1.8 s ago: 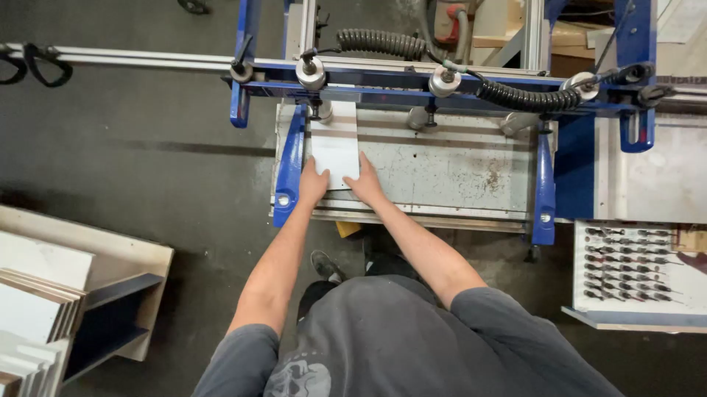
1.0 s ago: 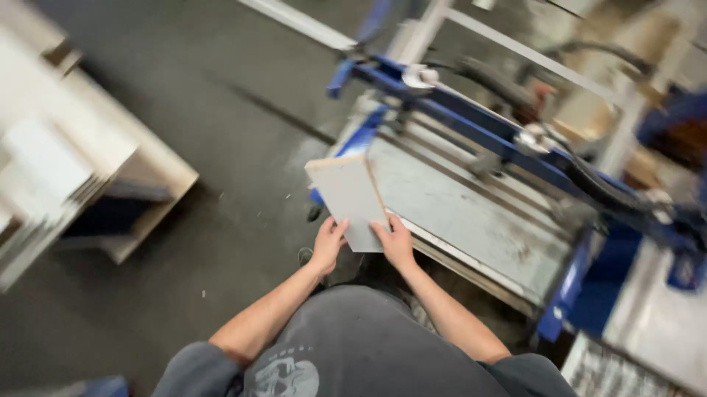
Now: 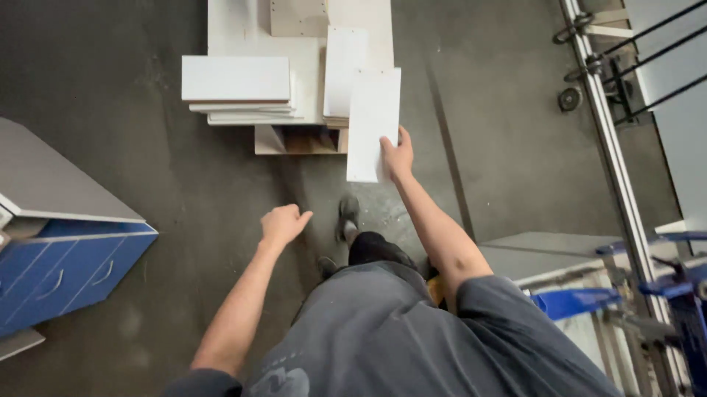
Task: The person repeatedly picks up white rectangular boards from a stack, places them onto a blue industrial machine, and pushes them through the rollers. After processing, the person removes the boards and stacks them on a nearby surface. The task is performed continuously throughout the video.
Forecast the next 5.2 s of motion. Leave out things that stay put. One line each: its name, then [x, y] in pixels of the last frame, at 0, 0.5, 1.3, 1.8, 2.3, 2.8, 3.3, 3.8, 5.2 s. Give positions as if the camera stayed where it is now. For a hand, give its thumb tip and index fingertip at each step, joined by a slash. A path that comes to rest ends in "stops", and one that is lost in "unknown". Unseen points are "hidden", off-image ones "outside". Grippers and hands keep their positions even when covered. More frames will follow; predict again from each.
white rectangular board: [373, 125] [343, 63] [330, 64] [330, 64] [330, 64] [330, 64] [330, 64] hidden hidden
white rectangular board: [235, 78] [235, 78] [238, 50] [367, 160] [451, 356] [515, 371] [580, 388] [540, 352] [589, 320]
left hand: [311, 215]/[298, 222] [247, 103]/[234, 79] [244, 58]/[255, 19] [368, 118]/[391, 177] [476, 348]/outside [513, 389]/outside [583, 377]/[603, 362] [542, 343]/[540, 320] [558, 344]/[587, 309]
right hand: [383, 136]/[400, 126] [350, 69]/[366, 64] [331, 109]/[348, 113] [303, 178]/[332, 168] outside outside outside outside/[577, 396] [587, 336]/[596, 340]

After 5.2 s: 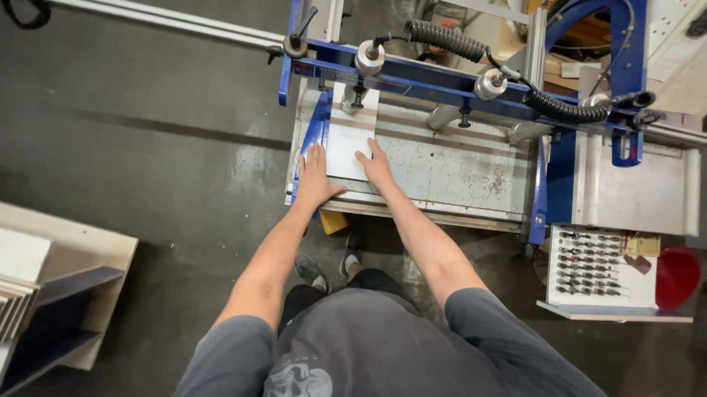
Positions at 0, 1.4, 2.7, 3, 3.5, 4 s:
white rectangular board: [351, 132] [350, 129] [350, 129] [350, 128] [354, 130] [368, 130]
right hand: [356, 151]/[369, 138] [346, 162]/[364, 139] [347, 162]/[364, 139] [346, 161]/[364, 138] [348, 170]/[366, 139] [374, 183]/[385, 146]

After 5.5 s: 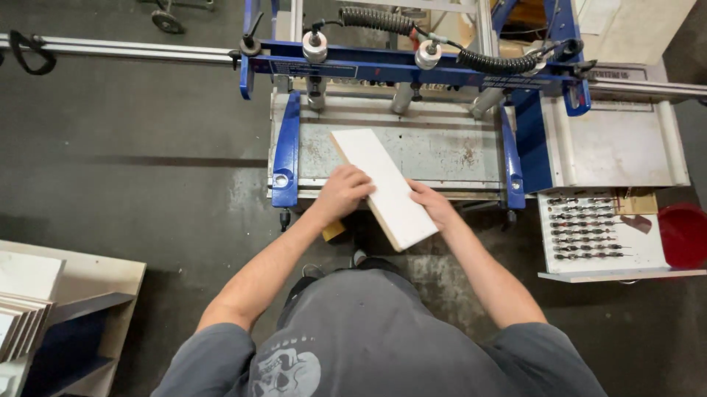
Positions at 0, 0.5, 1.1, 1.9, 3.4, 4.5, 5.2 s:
white rectangular board: [383, 187] [331, 155] [320, 122] [296, 103] [298, 105] [300, 104] [317, 103]
left hand: [370, 188]/[372, 190] [316, 199]/[318, 204] [307, 181]/[307, 185] [313, 161]/[284, 128] [315, 161]/[286, 129] stops
right hand: [408, 196]/[400, 181] [347, 166]/[352, 155] [332, 149]/[340, 141] [316, 141]/[329, 128] [318, 145]/[329, 129] [317, 144]/[330, 129] [324, 164]/[332, 130]

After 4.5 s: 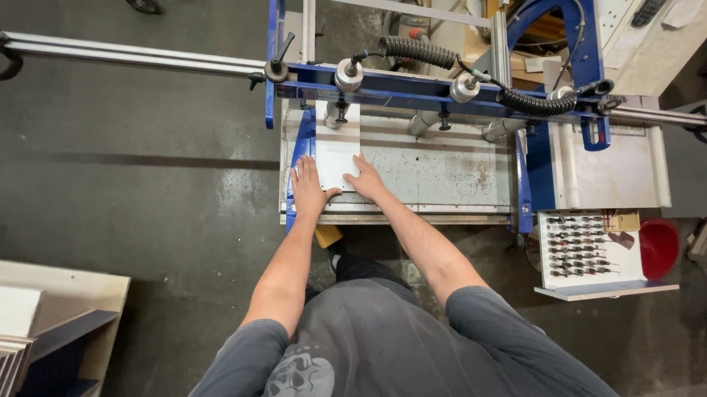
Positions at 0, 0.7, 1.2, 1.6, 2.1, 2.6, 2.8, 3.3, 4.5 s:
white rectangular board: [338, 143] [347, 143] [360, 146] [370, 165] [319, 215] [130, 357] outside outside outside
left hand: [341, 192]/[311, 157] [346, 192]/[315, 157] [351, 175]/[329, 163] [359, 175]/[350, 173] [328, 234]/[301, 238] [169, 378]/[158, 377] outside outside outside
right hand: [343, 175]/[355, 156] [351, 197]/[358, 159] [374, 197]/[379, 159] [376, 176]/[386, 175] [351, 233]/[353, 223] [164, 344]/[160, 323] [76, 386]/[68, 357] outside outside

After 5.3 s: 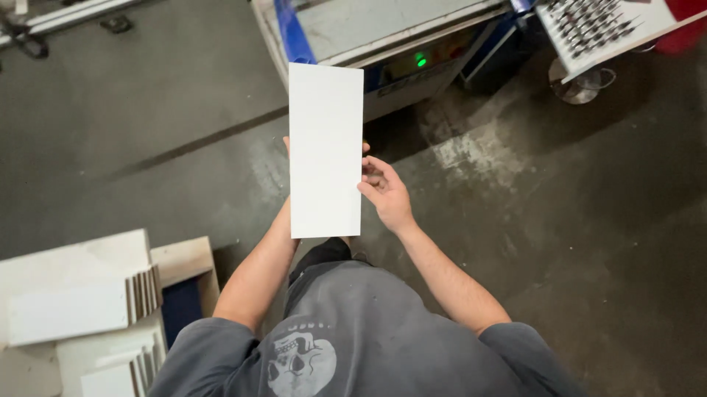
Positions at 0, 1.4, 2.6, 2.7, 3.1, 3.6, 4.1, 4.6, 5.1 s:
white rectangular board: [326, 151] [333, 33] outside outside outside [318, 10] [317, 11] [314, 10] outside
left hand: [294, 132]/[357, 128] [339, 70]/[339, 76] [334, 35]/[298, 9] [331, 40]/[298, 10] [330, 41]/[299, 15] [323, 44]/[297, 22] [330, 53]/[296, 27] [325, 51]/[294, 25] [329, 42]/[297, 14]
right hand: [359, 187]/[370, 157] [348, 4]/[351, 3] [325, 5]/outside [327, 5]/outside [329, 3]/outside outside outside outside [346, 7]/[346, 1]

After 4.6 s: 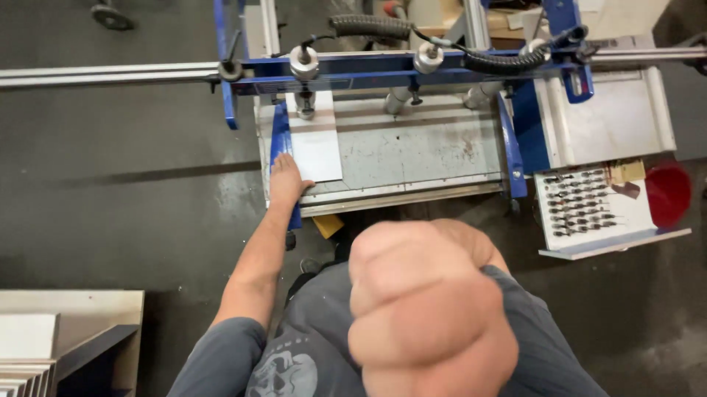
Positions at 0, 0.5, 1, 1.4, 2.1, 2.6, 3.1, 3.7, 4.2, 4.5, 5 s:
white rectangular board: [315, 136] [319, 128] [320, 126] [323, 126] [334, 137] [368, 175] [395, 203] [338, 176] [326, 152] [322, 137] [320, 135]
left hand: [312, 185]/[287, 154] [319, 179]/[293, 147] [320, 177]/[294, 145] [316, 166]/[298, 144] [327, 151]/[309, 151] [361, 192]/[346, 189] [385, 202]/[389, 197] [328, 216]/[329, 219] [318, 202]/[316, 202] [319, 190]/[314, 188] [326, 190]/[310, 159]
right hand: [389, 229]/[387, 238] [344, 163]/[347, 153] [334, 166]/[344, 145] [336, 178]/[346, 138] [347, 144]/[361, 134] [394, 174]/[393, 174] [410, 200]/[401, 185] [350, 174]/[356, 162] [344, 170]/[350, 162] [340, 158]/[345, 149] [335, 153]/[342, 146]

